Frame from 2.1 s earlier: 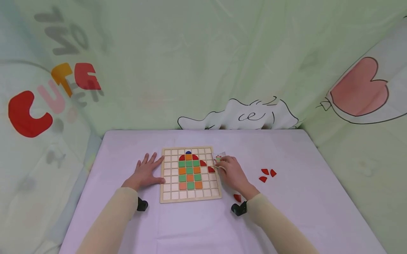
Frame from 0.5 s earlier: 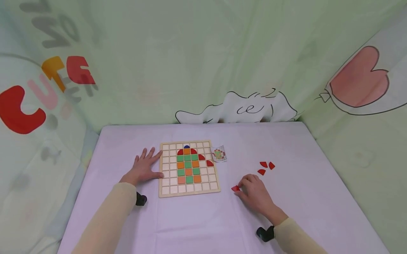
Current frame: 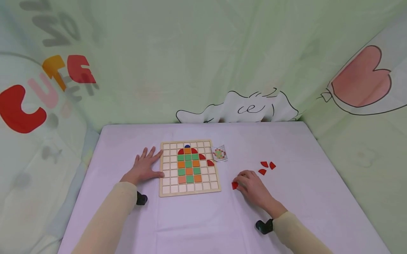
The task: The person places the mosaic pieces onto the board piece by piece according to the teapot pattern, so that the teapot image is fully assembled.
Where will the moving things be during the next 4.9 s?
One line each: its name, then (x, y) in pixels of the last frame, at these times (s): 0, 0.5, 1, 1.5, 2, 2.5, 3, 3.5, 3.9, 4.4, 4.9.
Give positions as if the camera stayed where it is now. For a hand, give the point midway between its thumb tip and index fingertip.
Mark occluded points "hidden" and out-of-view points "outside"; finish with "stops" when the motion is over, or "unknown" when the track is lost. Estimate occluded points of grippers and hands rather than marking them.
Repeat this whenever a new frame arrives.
red quarter-circle mosaic piece: (235, 186) (234, 185) (221, 175) (212, 171) stops
red quarter-circle mosaic piece: (252, 199) (252, 199) (252, 199) (252, 199) (252, 199) (252, 199) (252, 199) (252, 199) (252, 199) (253, 198) (246, 191)
right hand: (244, 185) (242, 186) (229, 176) (220, 171) (222, 170) (222, 170) (223, 169) (244, 178) (260, 187) (263, 199) (256, 192)

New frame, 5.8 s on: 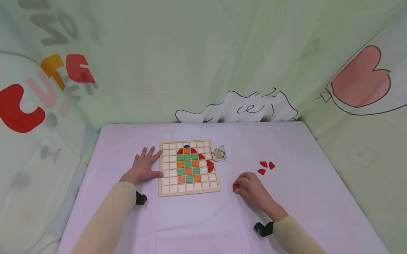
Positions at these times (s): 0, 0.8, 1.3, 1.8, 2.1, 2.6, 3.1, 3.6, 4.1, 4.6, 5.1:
red quarter-circle mosaic piece: (236, 187) (208, 179) (205, 179) stops
right hand: (243, 188) (216, 180) (214, 178) (216, 179) (214, 178) (213, 178) (214, 177) (216, 176) (236, 173) (268, 165) (275, 163)

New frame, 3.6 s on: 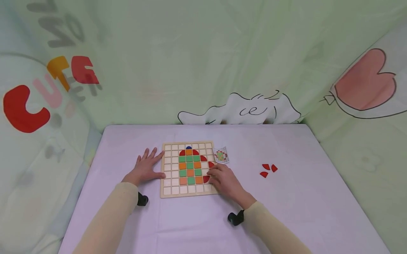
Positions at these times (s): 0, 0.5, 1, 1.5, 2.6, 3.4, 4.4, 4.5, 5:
red quarter-circle mosaic piece: (264, 174) (264, 174) (264, 174) (264, 174) (264, 174) (255, 175) (202, 164) (197, 164) (182, 160)
right hand: (218, 178) (238, 175) (270, 168) (278, 165) (275, 175) (264, 176) (211, 163) (207, 163) (192, 159)

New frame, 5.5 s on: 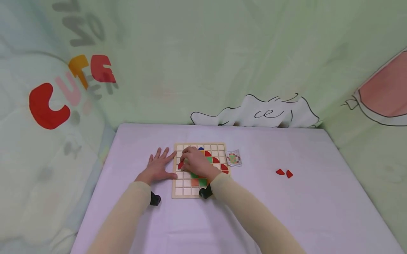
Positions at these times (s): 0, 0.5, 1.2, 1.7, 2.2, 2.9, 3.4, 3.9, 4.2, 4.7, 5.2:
right hand: (190, 165) (189, 168) (190, 166) (193, 163) (227, 162) (291, 175) (312, 182) (293, 175) (289, 173) (288, 173) (283, 172)

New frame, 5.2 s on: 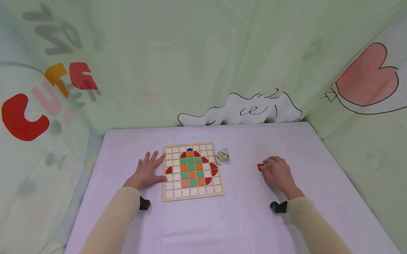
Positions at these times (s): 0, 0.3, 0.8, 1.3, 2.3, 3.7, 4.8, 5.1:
red quarter-circle mosaic piece: (261, 167) (260, 167) (248, 163) (214, 159) (179, 168) (176, 170) stops
right hand: (271, 166) (270, 168) (257, 163) (222, 160) (187, 168) (188, 168) (238, 158) (270, 158)

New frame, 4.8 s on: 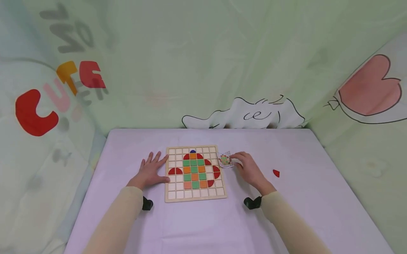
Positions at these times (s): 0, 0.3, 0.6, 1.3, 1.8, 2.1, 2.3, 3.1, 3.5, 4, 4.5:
red quarter-circle mosaic piece: (276, 173) (276, 173) (276, 173) (276, 174) (271, 173) (263, 171) (251, 169) (212, 167) (197, 171) (182, 174) (179, 178)
right hand: (241, 161) (272, 163) (285, 170) (285, 176) (280, 175) (272, 173) (261, 170) (222, 168) (206, 171) (192, 175) (189, 179)

